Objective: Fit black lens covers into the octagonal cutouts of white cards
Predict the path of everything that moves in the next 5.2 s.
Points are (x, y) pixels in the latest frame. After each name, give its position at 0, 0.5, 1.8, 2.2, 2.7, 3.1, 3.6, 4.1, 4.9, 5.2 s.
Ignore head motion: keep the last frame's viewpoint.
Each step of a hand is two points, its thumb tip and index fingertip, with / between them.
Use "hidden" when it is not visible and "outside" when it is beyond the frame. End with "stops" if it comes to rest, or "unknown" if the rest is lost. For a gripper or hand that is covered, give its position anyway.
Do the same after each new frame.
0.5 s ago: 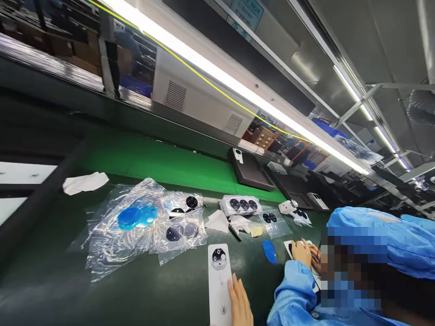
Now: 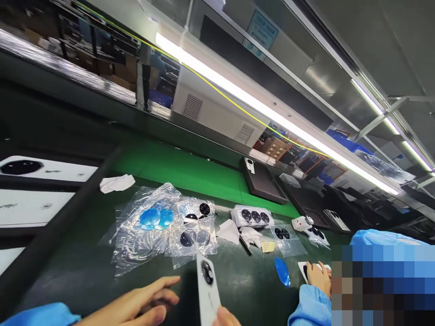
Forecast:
white card with octagonal cutout: hidden hidden (132, 297) (132, 297) (132, 297) (148, 304) (178, 240) (180, 220) stops
black lens cover: (205, 209) (205, 209) (205, 208) (206, 232) (207, 235) (208, 237) (209, 240) (207, 237) stops

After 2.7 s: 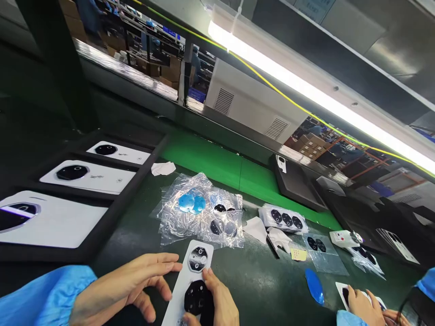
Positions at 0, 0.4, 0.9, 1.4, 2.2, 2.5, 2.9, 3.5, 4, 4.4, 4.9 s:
white card with octagonal cutout: (188, 285) (195, 282) (219, 227) (219, 208) (218, 209) (217, 209) (217, 210) (214, 218) stops
black lens cover: (236, 230) (237, 232) (239, 236) (236, 233) (235, 233) (235, 233) (234, 233) (218, 233) stops
left hand: (175, 257)/(177, 259) (203, 264)/(198, 263) (215, 233)/(219, 227) (212, 225)/(216, 221) (212, 227)/(216, 222) (212, 226)/(216, 222) (211, 227)/(214, 222) (211, 234)/(216, 230) (211, 235)/(215, 230) (214, 233)/(217, 229) (217, 230)/(219, 228)

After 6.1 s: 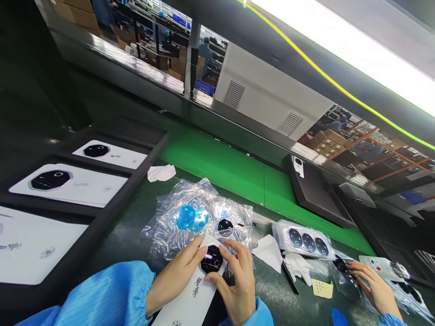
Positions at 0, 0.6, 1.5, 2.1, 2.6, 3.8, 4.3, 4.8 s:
white card with octagonal cutout: (194, 287) (191, 288) (193, 284) (191, 286) (193, 290) (190, 299) (197, 302) (204, 289)
black lens cover: (211, 259) (210, 259) (209, 256) (210, 256) (210, 260) (204, 276) (208, 275) (216, 257)
left hand: (207, 245)/(209, 249) (209, 251)/(207, 255) (207, 244)/(206, 250) (215, 265)/(213, 244) (222, 265)/(218, 251) (216, 254)/(203, 258) (216, 250)/(207, 261) (219, 259)/(213, 255)
right hand: (209, 271)/(218, 249) (207, 265)/(217, 251) (221, 258)/(213, 261) (222, 260)/(214, 263) (225, 261)/(218, 266) (219, 263)/(211, 277) (219, 258)/(212, 262) (210, 269)/(212, 249)

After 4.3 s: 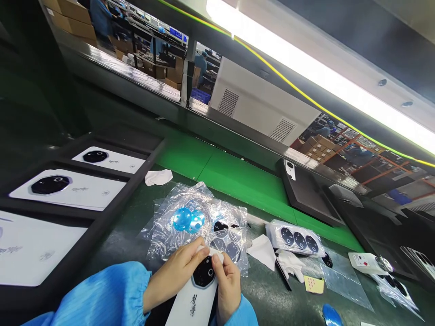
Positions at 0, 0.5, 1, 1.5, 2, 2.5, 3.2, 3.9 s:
white card with octagonal cutout: (194, 296) (201, 283) (201, 283) (197, 282) stops
black lens cover: (204, 271) (211, 254) (210, 257) stops
left hand: (212, 247)/(204, 259) (214, 254)/(209, 253) (215, 246)/(205, 257) (212, 237)/(205, 253) (210, 238)/(201, 254) stops
right hand: (215, 254)/(208, 260) (206, 264)/(208, 248) (218, 258)/(210, 245) (218, 256)/(208, 249) stops

